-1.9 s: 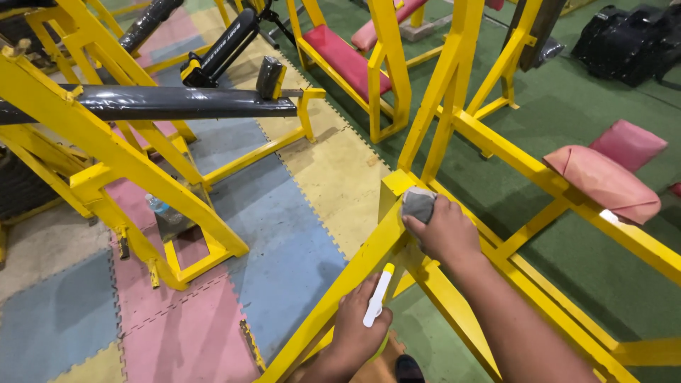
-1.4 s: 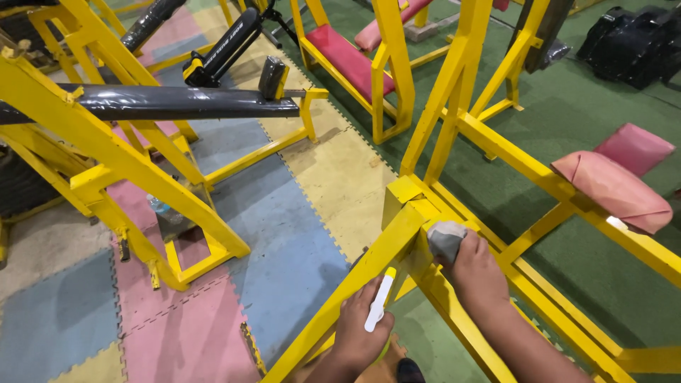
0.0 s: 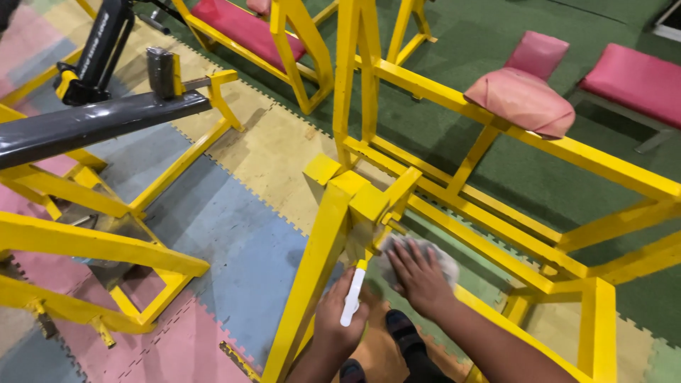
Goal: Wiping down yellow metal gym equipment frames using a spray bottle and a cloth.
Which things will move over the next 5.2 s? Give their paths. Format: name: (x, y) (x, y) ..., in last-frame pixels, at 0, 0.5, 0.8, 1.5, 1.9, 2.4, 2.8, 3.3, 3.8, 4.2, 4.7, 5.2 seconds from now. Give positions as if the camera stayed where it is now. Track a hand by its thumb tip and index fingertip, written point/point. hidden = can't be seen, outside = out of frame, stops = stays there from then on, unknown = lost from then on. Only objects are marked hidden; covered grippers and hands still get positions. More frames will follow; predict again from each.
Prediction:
yellow-green spray bottle with white trigger head: (352, 299) (370, 301) (376, 308) (409, 321) (524, 359) outside outside (549, 329) (532, 300) (534, 320) (520, 316) (518, 318)
gray cleaning cloth: (420, 265) (471, 292) (553, 348) (507, 312) (540, 376) outside outside outside outside outside outside outside
left hand: (362, 308)/(357, 270) (376, 311)/(382, 274) (381, 320)/(388, 284) (417, 328)/(430, 293) (529, 372)/(566, 334) outside outside (553, 344)/(595, 323) (543, 310)/(564, 291) (543, 335)/(580, 314) (527, 331)/(565, 313) (526, 331)/(562, 311)
right hand: (393, 287)/(393, 251) (443, 308)/(455, 274) (501, 358)/(545, 338) (484, 317)/(485, 285) outside/(542, 356) outside outside (660, 364)/outside outside outside outside outside

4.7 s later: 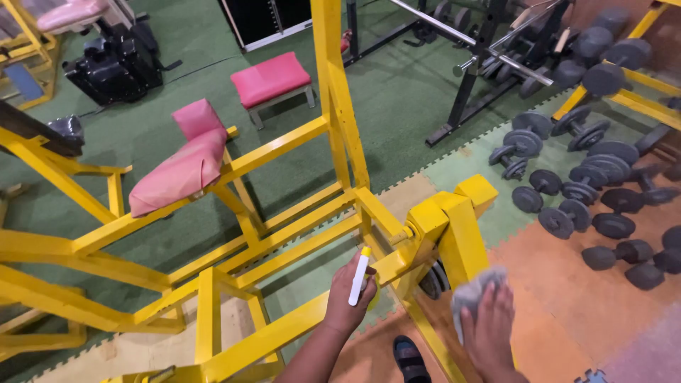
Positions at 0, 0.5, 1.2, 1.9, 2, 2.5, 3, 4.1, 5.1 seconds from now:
yellow-green spray bottle with white trigger head: (360, 282) (360, 285) (383, 271) (403, 267) (406, 264) (423, 275) (412, 279) (405, 288) (418, 318)
gray cleaning cloth: (477, 298) (462, 228) (498, 207) (476, 190) (473, 196) (477, 193) (502, 317) (482, 279) (496, 322)
left hand: (372, 283)/(368, 251) (372, 284)/(366, 252) (391, 278)/(398, 236) (408, 278)/(414, 242) (408, 276)/(413, 242) (426, 285)/(430, 253) (416, 289)/(421, 255) (405, 302)/(412, 270) (421, 332)/(432, 293)
right hand: (465, 310)/(489, 283) (447, 253)/(466, 224) (499, 216)/(495, 194) (446, 192)/(446, 183) (454, 204)/(448, 194) (447, 211)/(452, 194) (499, 332)/(500, 308) (463, 309)/(459, 291) (513, 312)/(501, 305)

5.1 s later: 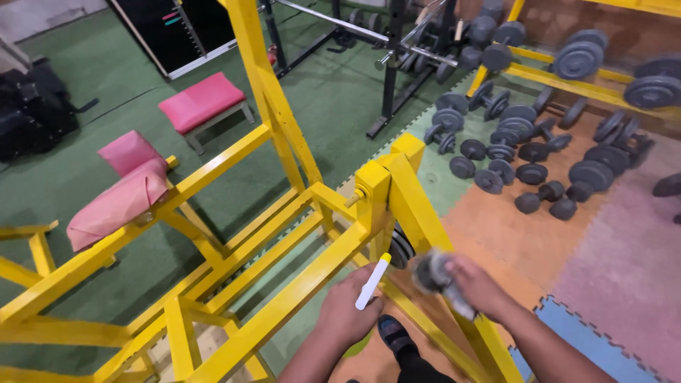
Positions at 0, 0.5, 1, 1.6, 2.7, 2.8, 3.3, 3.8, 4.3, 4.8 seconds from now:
yellow-green spray bottle with white trigger head: (369, 292) (352, 278) (341, 257) (345, 243) (323, 274) (324, 268) (350, 249) (353, 255) (375, 267) (434, 305)
gray cleaning cloth: (442, 281) (426, 181) (371, 176) (393, 209) (349, 179) (351, 181) (382, 170) (370, 167) (413, 262) (492, 322)
left hand: (374, 303)/(378, 266) (360, 278)/(361, 244) (347, 251)/(344, 223) (351, 223)/(345, 211) (330, 267)/(319, 235) (331, 261)/(321, 232) (357, 243)/(345, 213) (360, 252)/(352, 221) (384, 267)/(378, 233) (444, 313)/(450, 276)
right hand: (452, 267)/(443, 265) (427, 178)/(424, 163) (344, 185)/(338, 170) (397, 230)/(385, 217) (327, 200)/(327, 182) (343, 213)/(333, 193) (373, 179)/(373, 163) (370, 155)/(375, 144) (412, 266)/(418, 252) (519, 304)/(496, 302)

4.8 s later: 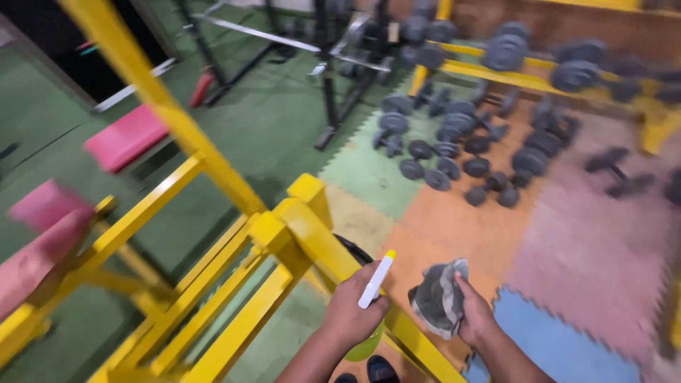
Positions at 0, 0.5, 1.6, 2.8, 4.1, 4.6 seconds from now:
yellow-green spray bottle with white trigger head: (370, 298) outside (394, 337) (374, 332) (353, 321) (362, 345)
gray cleaning cloth: (439, 298) outside (458, 313) (406, 282) (451, 313) (444, 318)
left hand: (379, 304)/(383, 266) outside/(447, 355) (400, 348)/(410, 312) (380, 338)/(385, 306) (362, 326)/(361, 290) (366, 355)/(377, 317)
right hand: (460, 277)/(441, 279) outside/(525, 382) (441, 332)/(444, 307) (395, 308)/(394, 283) (445, 346)/(434, 328) (434, 350)/(426, 342)

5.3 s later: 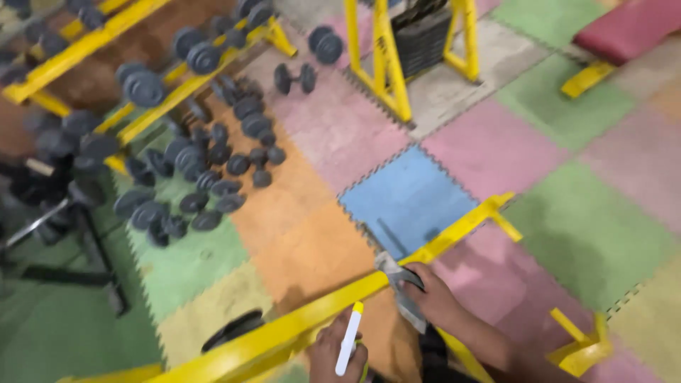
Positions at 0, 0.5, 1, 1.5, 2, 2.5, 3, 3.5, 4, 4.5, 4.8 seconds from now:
yellow-green spray bottle with white trigger head: (349, 342) (414, 289) (434, 244) (443, 218) (434, 207) (483, 159) (514, 150) (534, 120) (571, 78) (507, 76) (452, 67)
gray cleaning cloth: (401, 287) (484, 273) (501, 243) (516, 222) (493, 207) (517, 158) (537, 160) (550, 132) (589, 99) (528, 105) (481, 96)
left hand: (359, 357)/(355, 312) (421, 301)/(427, 265) (439, 252)/(447, 227) (449, 223)/(463, 203) (440, 209)/(451, 185) (489, 168)/(490, 144) (518, 158)/(518, 138) (538, 129)/(536, 108) (572, 88)/(573, 66) (509, 83)/(512, 65) (454, 73)/(456, 58)
right hand: (406, 291)/(401, 275) (517, 259)/(494, 258) (530, 230)/(505, 230) (557, 201)/(521, 206) (517, 201)/(498, 200) (538, 160)/(520, 154) (559, 157)/(539, 153) (571, 129)/(554, 125) (611, 96)/(589, 91) (551, 97)/(534, 89) (502, 89)/(490, 84)

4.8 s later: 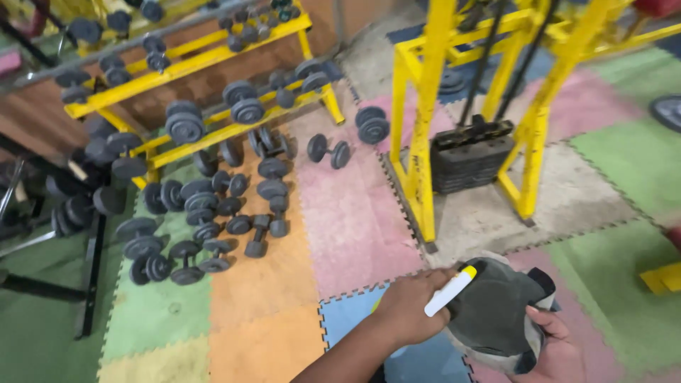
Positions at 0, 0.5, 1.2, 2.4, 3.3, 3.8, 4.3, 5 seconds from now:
yellow-green spray bottle with white trigger head: (442, 295) (367, 261) (337, 225) (179, 206) (54, 274) outside outside outside
gray cleaning cloth: (498, 312) (415, 274) (372, 226) (209, 201) (108, 263) (26, 317) outside outside
left hand: (441, 312)/(455, 278) (368, 271)/(373, 248) (336, 234)/(341, 214) (183, 213)/(176, 199) (64, 274)/(52, 268) outside outside outside
right hand: (532, 319)/(516, 296) (440, 255)/(419, 257) (388, 204)/(372, 209) (206, 180)/(201, 194) (100, 247)/(98, 265) (9, 299)/(15, 321) outside outside

